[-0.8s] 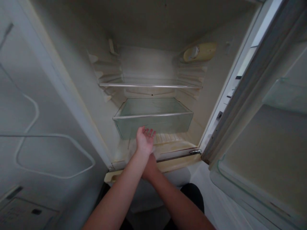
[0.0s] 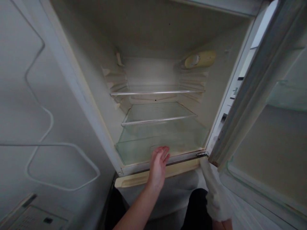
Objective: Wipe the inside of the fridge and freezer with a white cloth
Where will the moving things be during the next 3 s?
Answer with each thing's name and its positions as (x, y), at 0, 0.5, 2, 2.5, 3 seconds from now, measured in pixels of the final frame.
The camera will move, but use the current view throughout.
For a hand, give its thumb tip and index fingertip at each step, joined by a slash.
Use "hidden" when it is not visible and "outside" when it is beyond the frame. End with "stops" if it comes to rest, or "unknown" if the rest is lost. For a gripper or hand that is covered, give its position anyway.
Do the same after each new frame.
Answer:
white cloth: hidden (209, 153) (138, 151) (147, 148) (162, 147)
clear plastic fridge drawer: (162, 141) (156, 145) (154, 153) stops
white freezer door with cream handle: (163, 193) (163, 193) (163, 193) (160, 193) (159, 198)
left hand: (163, 150)/(162, 149) (163, 169)/(166, 161) (111, 211)/(87, 199) (118, 192)/(120, 180) (123, 181)/(119, 179)

